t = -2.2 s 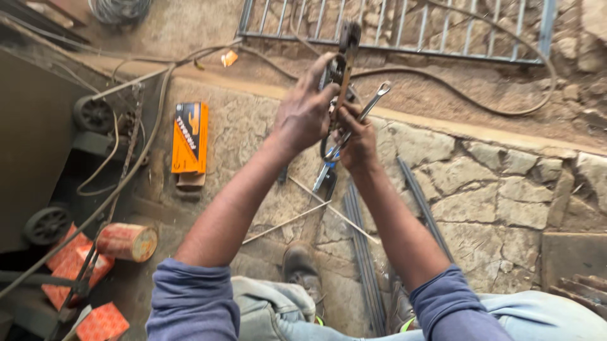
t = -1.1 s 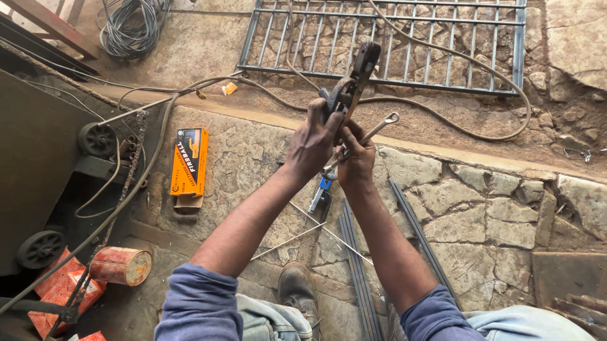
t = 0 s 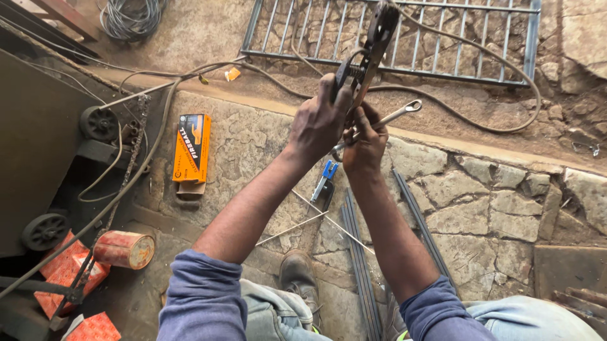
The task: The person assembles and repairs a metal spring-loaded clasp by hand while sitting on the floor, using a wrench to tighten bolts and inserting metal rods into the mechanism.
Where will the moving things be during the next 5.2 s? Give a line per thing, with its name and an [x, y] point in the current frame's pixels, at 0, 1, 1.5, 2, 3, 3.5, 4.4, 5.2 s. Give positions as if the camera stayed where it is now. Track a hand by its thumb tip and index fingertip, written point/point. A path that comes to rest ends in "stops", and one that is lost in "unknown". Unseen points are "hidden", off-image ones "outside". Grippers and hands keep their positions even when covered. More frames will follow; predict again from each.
spring-loaded metal clamp: [368, 59] hidden hidden hidden [276, 65] hidden hidden [362, 76]
silver ring wrench: [377, 126] hidden hidden hidden [350, 120] hidden hidden [431, 93]
right hand: [359, 112]/[360, 104] [228, 200]/[225, 195] unknown

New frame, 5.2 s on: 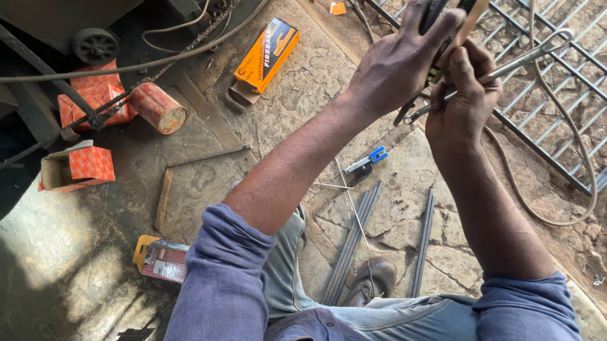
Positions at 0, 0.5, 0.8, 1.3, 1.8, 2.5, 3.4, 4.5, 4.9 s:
spring-loaded metal clamp: [453, 30] [460, 29] [460, 31] [465, 13] [459, 18] [465, 22] outside [473, 7] [465, 8]
silver ring wrench: [488, 78] [487, 80] [491, 83] [478, 85] [479, 84] [482, 85] [487, 90] [483, 90] [483, 86]
black welding cable: [402, 114] [402, 116] [405, 116] [405, 106] [414, 103] [416, 105] hidden [421, 103] [419, 104]
left hand: [431, 41]/[450, 16] [432, 46]/[451, 20] [430, 42]/[442, 22] [437, 41]/[452, 19] [429, 41]/[449, 21] [437, 43]/[452, 24] [437, 43]/[441, 20] [448, 42]/[457, 26] [444, 37]/[447, 20]
right hand: [457, 51]/[459, 45] [458, 58]/[460, 47] [459, 57]/[462, 47] [446, 62]/[458, 41] [447, 60]/[460, 35] [451, 61]/[462, 37] [446, 62]/[469, 36] [455, 60]/[461, 43] [452, 60]/[459, 43]

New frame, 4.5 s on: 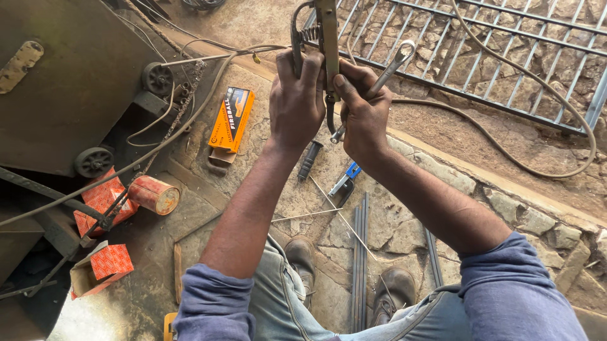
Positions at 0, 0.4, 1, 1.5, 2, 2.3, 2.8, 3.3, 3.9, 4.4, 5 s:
spring-loaded metal clamp: [326, 40] [323, 42] [321, 41] [323, 39] [325, 41] [324, 43] [328, 47] [320, 64] [333, 79] stops
silver ring wrench: [374, 91] [373, 89] [371, 89] [371, 90] [373, 90] [369, 92] [372, 93] [358, 99] [366, 103] [375, 100] [375, 97]
black welding cable: [330, 121] [331, 123] [330, 122] [330, 124] [332, 123] [329, 128] [333, 129] [319, 150] [322, 165] [336, 166] [331, 168]
left hand: [323, 70]/[321, 58] [320, 68]/[314, 56] [317, 70]/[311, 61] [315, 74]/[312, 61] [317, 75]/[315, 58] [318, 72]/[315, 63] [321, 74]/[316, 62] [297, 62]/[305, 66] [320, 78]/[326, 86] [298, 77]/[304, 83] [297, 78]/[304, 91]
right hand: [339, 79]/[338, 66] [337, 80]/[337, 65] [335, 80]/[335, 67] [336, 81]/[335, 67] [337, 80]/[338, 66] [336, 82]/[338, 69] [340, 80]/[340, 68] [333, 91]/[328, 79] [338, 105]/[340, 100] [343, 104]/[345, 97] [341, 109]/[343, 106]

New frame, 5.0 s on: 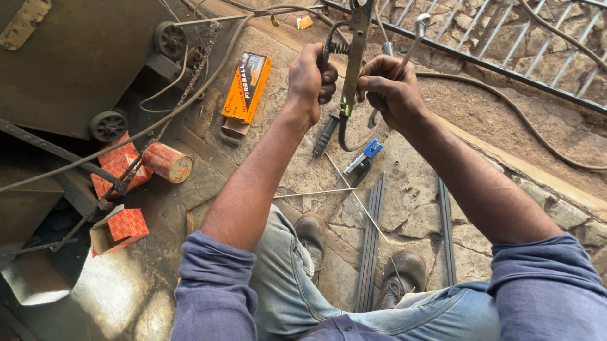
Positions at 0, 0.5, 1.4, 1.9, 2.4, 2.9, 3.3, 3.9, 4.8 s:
spring-loaded metal clamp: [355, 52] [343, 56] [261, 65] [258, 145] [277, 150] [281, 150] [280, 152] [297, 142] [290, 157]
silver ring wrench: [400, 68] [397, 66] [383, 157] [519, 221] [451, 228] [346, 223] [346, 218] [364, 219] [364, 219]
black welding cable: [345, 145] [341, 151] [390, 105] [426, 188] stops
small silver bolt: hidden hidden hidden hidden hidden hidden hidden [314, 164] [340, 190]
left hand: [314, 45]/[321, 60] [304, 47]/[311, 53] [227, 51]/[237, 55] [250, 139]/[255, 142] [265, 151]/[266, 157] [278, 153]/[280, 157] [279, 155]/[280, 160] [277, 149]/[276, 154] [290, 166]/[291, 170]
right hand: [361, 81]/[363, 79] [376, 76]/[375, 71] [373, 162]/[366, 162] [492, 187]/[488, 193] [440, 232]/[440, 233] [343, 220]/[343, 212] [339, 205]/[333, 204] [316, 167]/[314, 162] [344, 191]/[342, 189]

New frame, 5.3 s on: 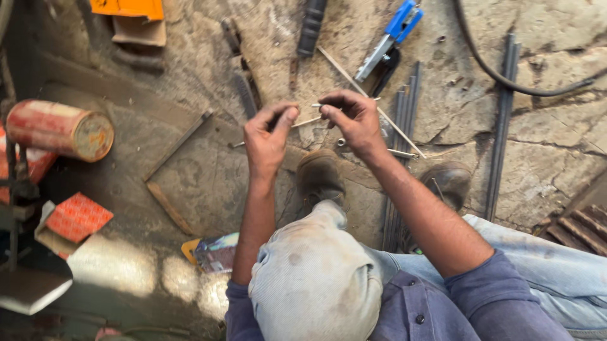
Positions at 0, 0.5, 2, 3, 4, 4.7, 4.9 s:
small silver bolt: [318, 105] [325, 104] [331, 108] hidden [333, 111] [191, 87] [176, 103]
left hand: [290, 109]/[289, 104] [316, 105]/[314, 103] [331, 114]/[328, 103] [339, 115]/[332, 104] [333, 115]/[329, 112] [233, 81]/[211, 74] [262, 89]/[232, 65]
right hand: [325, 110]/[322, 103] [334, 109]/[332, 103] [338, 99]/[333, 111] [344, 104]/[341, 115] [341, 103]/[333, 116] [472, 75]/[484, 71] [483, 71]/[486, 63]

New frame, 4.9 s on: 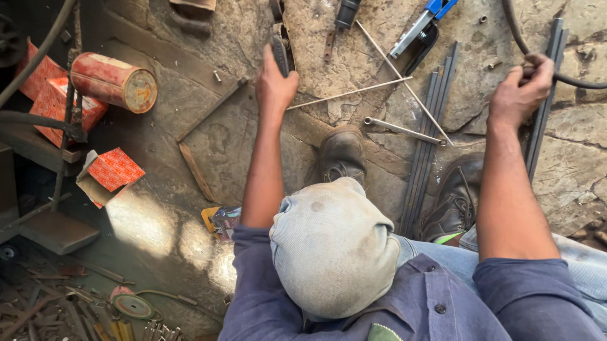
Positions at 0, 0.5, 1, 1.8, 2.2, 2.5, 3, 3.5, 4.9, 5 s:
spring-loaded metal clamp: [282, 43] [279, 42] [278, 47] [281, 42] [278, 41] [278, 32] [273, 39] [284, 49] [310, 36] [311, 36]
small flat metal plate with holes: [329, 45] [329, 45] [313, 50] hidden hidden hidden hidden hidden hidden hidden
left hand: [291, 71]/[264, 45] [295, 53]/[271, 47] [268, 58]/[273, 56] [280, 67]/[280, 64] [271, 58]/[270, 62] [301, 70]/[281, 51] [292, 72]/[279, 66] [290, 77]/[288, 75] [311, 82]/[311, 81] [313, 82]/[313, 81]
right hand: [521, 68]/[525, 59] [342, 62]/[351, 61] [322, 60]/[331, 57] [292, 65]/[297, 71] [298, 67]/[306, 74] [329, 66]/[332, 74] [355, 88]/[349, 72] [346, 85]/[335, 75] [327, 85]/[336, 87] [328, 82]/[340, 88]

